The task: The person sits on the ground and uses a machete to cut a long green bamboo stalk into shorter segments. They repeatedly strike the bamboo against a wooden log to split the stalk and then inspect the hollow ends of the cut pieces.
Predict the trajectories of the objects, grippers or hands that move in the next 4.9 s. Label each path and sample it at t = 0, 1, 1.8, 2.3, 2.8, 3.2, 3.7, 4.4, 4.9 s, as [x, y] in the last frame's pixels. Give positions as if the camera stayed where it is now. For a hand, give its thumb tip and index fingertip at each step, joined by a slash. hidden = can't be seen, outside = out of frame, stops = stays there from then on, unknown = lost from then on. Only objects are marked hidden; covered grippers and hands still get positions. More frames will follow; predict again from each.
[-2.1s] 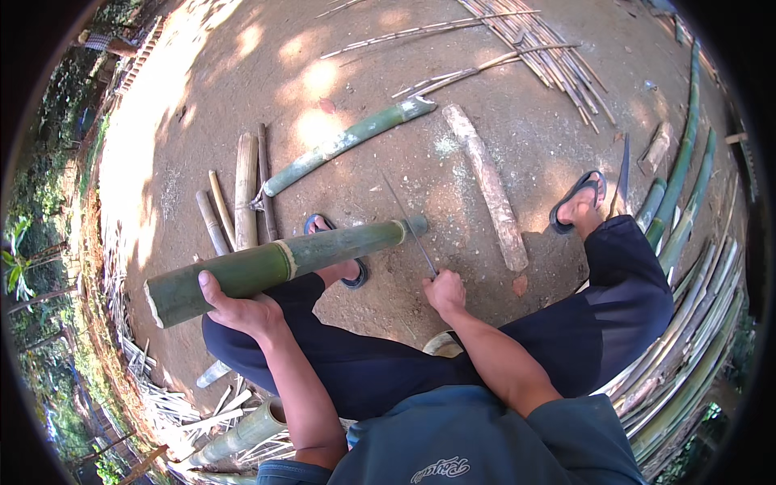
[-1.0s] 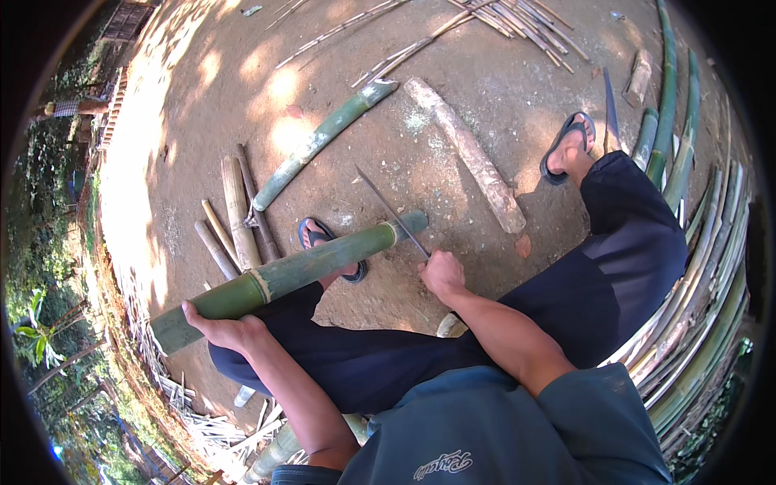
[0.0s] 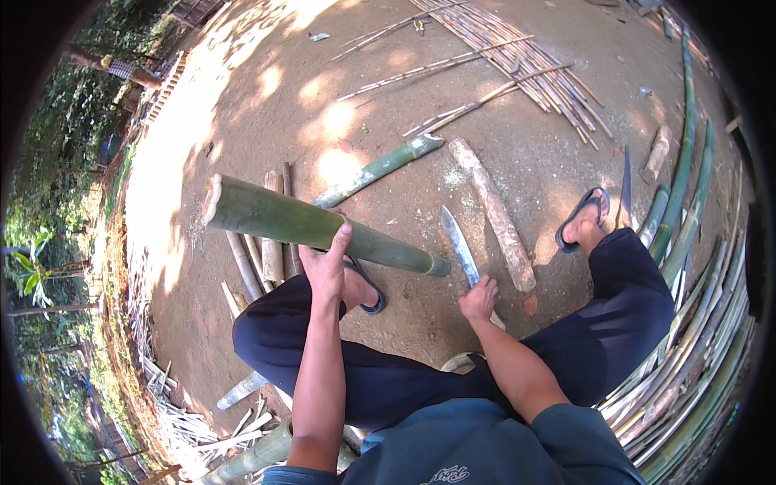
green bamboo segment with pale trimmed nodes: [327, 230] [341, 201] [351, 218] [337, 211] [327, 203] [388, 167] [635, 130] [620, 199] [609, 198]
left hand: [349, 224]/[330, 212] [291, 151]/[318, 152] [296, 170]/[328, 151] [276, 175]/[319, 150] [253, 185]/[312, 158] [291, 166]/[341, 170] [257, 181]/[302, 178] [306, 172]/[335, 181] [319, 184]/[343, 193]
right hand: [463, 293]/[484, 278] [432, 327]/[406, 319] [412, 371]/[412, 332] [415, 364]/[433, 302] [439, 343]/[455, 285] [459, 330]/[471, 287] [643, 198]/[648, 205] [595, 266]/[611, 267] [576, 262]/[593, 267]

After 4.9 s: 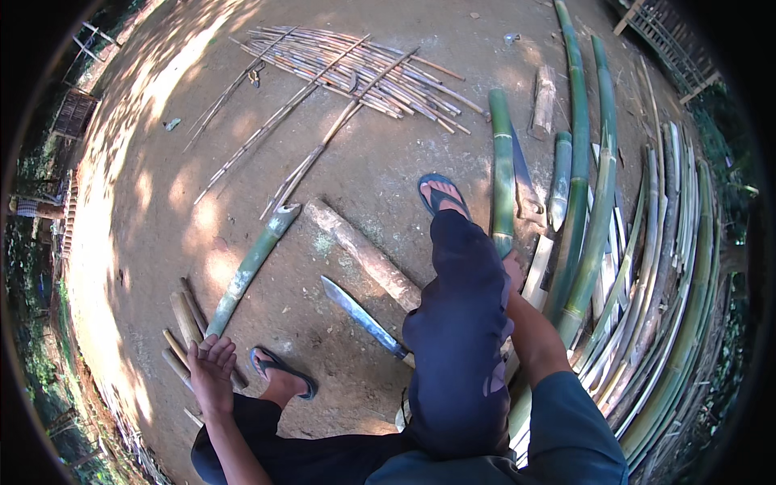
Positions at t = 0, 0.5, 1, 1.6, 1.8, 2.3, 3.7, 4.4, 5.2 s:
green bamboo segment with white patches: [247, 268] [247, 268] [247, 268] [253, 272] [246, 281] [199, 316] [183, 391] [185, 381] [183, 385]
machete with wooden handle: [369, 324] [369, 324] [369, 324] [369, 324] [369, 324] [369, 324] [345, 324] [307, 295] [338, 326]
left hand: [190, 342]/[214, 336] [244, 312]/[256, 313] [242, 315]/[249, 318] [225, 302]/[236, 307] [223, 309]/[234, 309] [169, 325]/[179, 320] [119, 412]/[109, 353] [106, 390]/[105, 344] [110, 396]/[106, 351]
right hand: [490, 261]/[512, 257] [454, 198]/[478, 187] [448, 199]/[468, 189] [485, 225]/[502, 216] [572, 261]/[590, 254] [413, 278]/[413, 258] [366, 355]/[375, 348] [343, 351]/[349, 343] [355, 351]/[363, 345]

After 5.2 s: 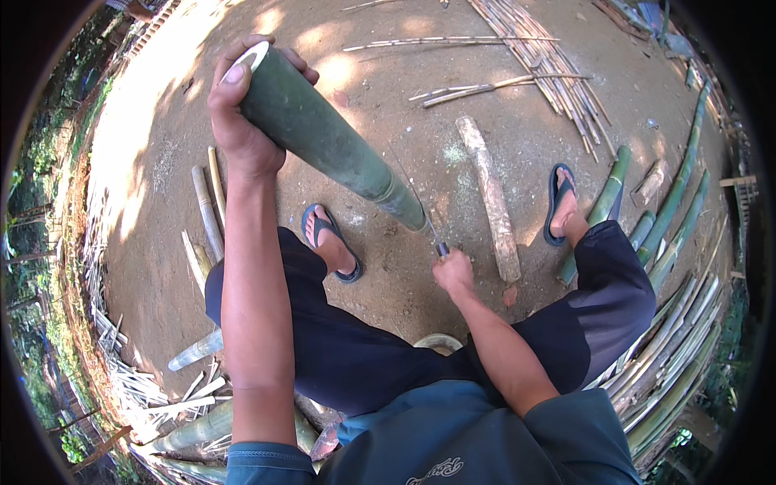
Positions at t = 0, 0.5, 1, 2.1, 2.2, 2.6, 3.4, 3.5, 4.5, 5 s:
green bamboo segment with white patches: [337, 148] [339, 154] [340, 160] [305, 217] [306, 219] [309, 215] [305, 222] [304, 228] [308, 243] [309, 233]
machete with wooden handle: [430, 228] [425, 203] [429, 229] [425, 225] [419, 227] [405, 226] [398, 223] [418, 219] [410, 211] [412, 219]
left hand: [232, 75]/[272, 38] [224, 79]/[264, 41] [216, 88]/[262, 46] [150, 217]/[174, 198] [150, 220]/[172, 198] [150, 216]/[170, 191] [151, 225]/[170, 236] [149, 237]/[167, 243] [156, 292]/[172, 259] [153, 260]/[166, 240]
right hand: [439, 256]/[446, 256] [443, 255]/[447, 256] [440, 270]/[445, 269] [438, 272]/[445, 267] [439, 273]/[446, 269] [430, 278]/[437, 272] [429, 270]/[435, 265] [435, 267]/[440, 263] [424, 252]/[435, 252] [434, 257]/[441, 255]

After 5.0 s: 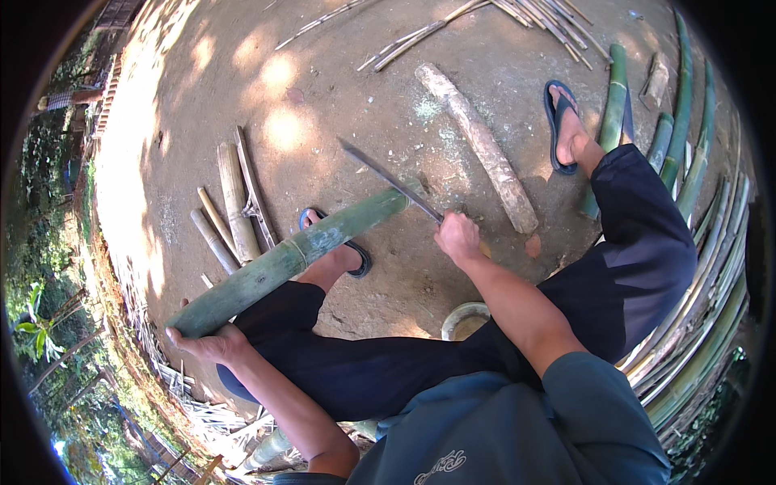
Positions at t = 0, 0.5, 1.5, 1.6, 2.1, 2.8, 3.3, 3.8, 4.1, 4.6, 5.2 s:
green bamboo segment with white patches: [295, 252] [306, 290] [297, 289] [298, 287] [297, 285] [299, 279] [299, 277] [291, 280] [291, 279] [291, 275] [294, 289]
machete with wooden handle: [406, 192] [405, 207] [397, 219] [390, 222] [393, 216] [389, 208] [396, 214] [397, 208] [398, 206] [375, 230] [382, 234]
left hand: [164, 336]/[172, 311] [170, 383]/[176, 367] [168, 370]/[178, 345] [168, 369]/[177, 347] [174, 360]/[176, 341] [181, 367]/[174, 333] [176, 355]/[176, 325] [167, 335]/[175, 324] [167, 336]/[172, 325] [167, 339]/[171, 322] [184, 348]/[190, 326]
right hand: [439, 227]/[446, 222] [433, 245]/[440, 239] [431, 247]/[437, 242] [428, 246]/[435, 242] [424, 252]/[431, 246] [429, 245]/[433, 240] [427, 253]/[435, 248] [421, 251]/[429, 249] [423, 248]/[429, 246] [419, 257]/[423, 253] [422, 254]/[428, 247]

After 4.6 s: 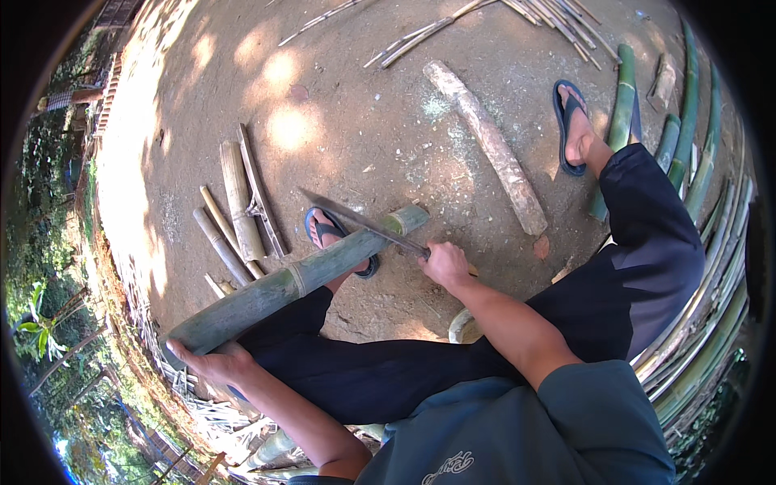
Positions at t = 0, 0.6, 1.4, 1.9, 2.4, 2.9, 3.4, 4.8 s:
machete with wooden handle: [382, 230] [390, 234] [380, 235] [410, 214] [411, 216] [405, 211] [397, 216] [369, 239]
left hand: [171, 345]/[175, 327] [189, 353]/[195, 331] [176, 347]/[188, 328] [172, 330]/[185, 344] [167, 331]/[174, 320] [178, 337]/[188, 319] [177, 339]/[188, 315] [174, 324]/[191, 324]
right hand: [427, 258]/[431, 253] [430, 255]/[436, 247] [423, 259]/[431, 251] [435, 253]/[441, 246] [440, 246]/[451, 241] [428, 250]/[439, 246] [432, 248]/[441, 244] [417, 254]/[424, 244]

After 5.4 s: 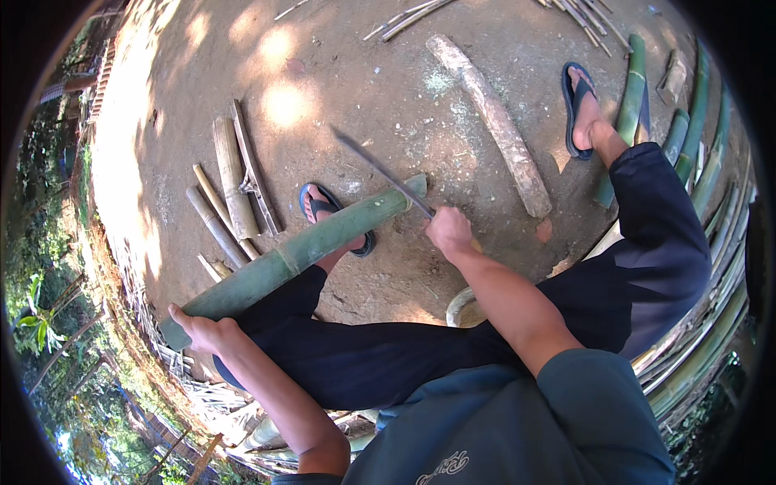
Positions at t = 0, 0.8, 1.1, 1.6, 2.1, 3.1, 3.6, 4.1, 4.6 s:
green bamboo segment with white patches: [291, 257] [290, 256] [290, 257] [289, 255] [293, 252] [271, 265] [288, 252] [289, 248] [294, 250]
machete with wooden handle: [395, 183] [379, 199] [384, 191] [385, 186] [393, 181] [400, 190] [420, 183] [408, 173] [398, 182]
left hand: [168, 301]/[184, 314] [170, 299]/[180, 300] [169, 300]/[177, 301] [167, 300]/[173, 298] [173, 304]/[180, 295] [184, 322]/[179, 288] [176, 314]/[179, 286] [171, 305]/[180, 282] [172, 299]/[183, 302]
right hand: [424, 224]/[434, 220] [424, 220]/[430, 214] [422, 220]/[430, 214] [422, 222]/[429, 214] [431, 220]/[439, 214] [443, 226]/[452, 221] [437, 220]/[446, 216] [428, 217]/[437, 212] [435, 222]/[445, 215]

